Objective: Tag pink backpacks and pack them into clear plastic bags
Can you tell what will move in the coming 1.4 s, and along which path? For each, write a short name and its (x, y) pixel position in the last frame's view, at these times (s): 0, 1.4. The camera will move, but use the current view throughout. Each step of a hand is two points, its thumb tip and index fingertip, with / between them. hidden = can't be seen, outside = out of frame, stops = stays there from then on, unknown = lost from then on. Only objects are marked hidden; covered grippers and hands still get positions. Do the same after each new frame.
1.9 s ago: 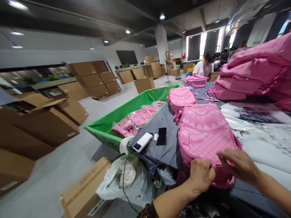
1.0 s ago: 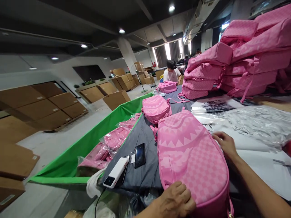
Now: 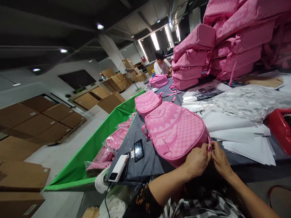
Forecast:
pink patterned backpack: (176, 131) (178, 137)
left hand: (210, 156)/(207, 151) (200, 175)/(198, 174)
right hand: (209, 151)/(209, 149) (197, 179)/(198, 182)

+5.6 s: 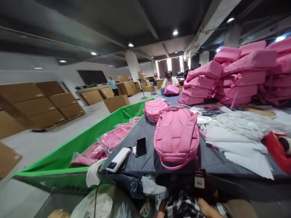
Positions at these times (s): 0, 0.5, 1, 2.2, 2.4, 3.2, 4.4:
black hang tag with barcode label: (199, 179) (199, 179) (199, 179) (199, 179) (199, 179) (199, 179) (194, 193)
white tissue paper sheet: hidden hidden hidden (250, 163) (246, 161) (260, 212) (212, 188)

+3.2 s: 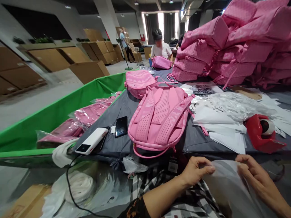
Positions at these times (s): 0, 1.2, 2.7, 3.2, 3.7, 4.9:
black hang tag with barcode label: (173, 165) (173, 182) hidden hidden hidden (172, 174)
white tissue paper sheet: (233, 189) (194, 169) (175, 155) (170, 161) (177, 152) (173, 152)
left hand: (217, 166)/(214, 170) (180, 162)/(182, 161) unknown

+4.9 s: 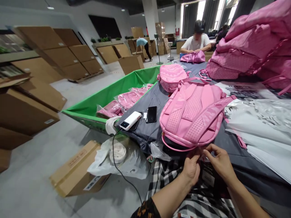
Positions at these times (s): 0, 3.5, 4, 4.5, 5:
left hand: (202, 151)/(202, 146) (205, 153)/(199, 150) (211, 152)/(205, 150) (208, 152)/(206, 151) (201, 148)/(203, 147)

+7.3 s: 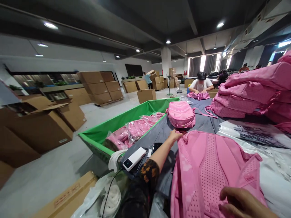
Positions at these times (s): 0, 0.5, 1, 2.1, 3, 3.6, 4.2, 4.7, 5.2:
pink patterned backpack: hidden (208, 165) (208, 164) (216, 179) (214, 178) (228, 196) (212, 181) (208, 168) (207, 171)

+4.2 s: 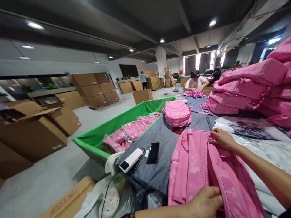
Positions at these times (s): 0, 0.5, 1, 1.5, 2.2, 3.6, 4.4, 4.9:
pink patterned backpack: (207, 176) (204, 164) (202, 167) (209, 184) (209, 178) (210, 184) (210, 177) (208, 186)
left hand: (237, 206)/(242, 213) (192, 129)/(191, 129) (197, 141)/(196, 136) (196, 158)/(196, 152) (216, 155)/(206, 143) (202, 142)/(202, 137) (209, 183)/(210, 170) (206, 184)/(207, 168)
right hand: (209, 140)/(211, 137) (208, 141)/(208, 134) (209, 145)/(210, 139) (217, 163)/(211, 155) (213, 143)/(208, 137) (206, 173)/(199, 165) (204, 206)/(201, 204) (200, 203)/(198, 202)

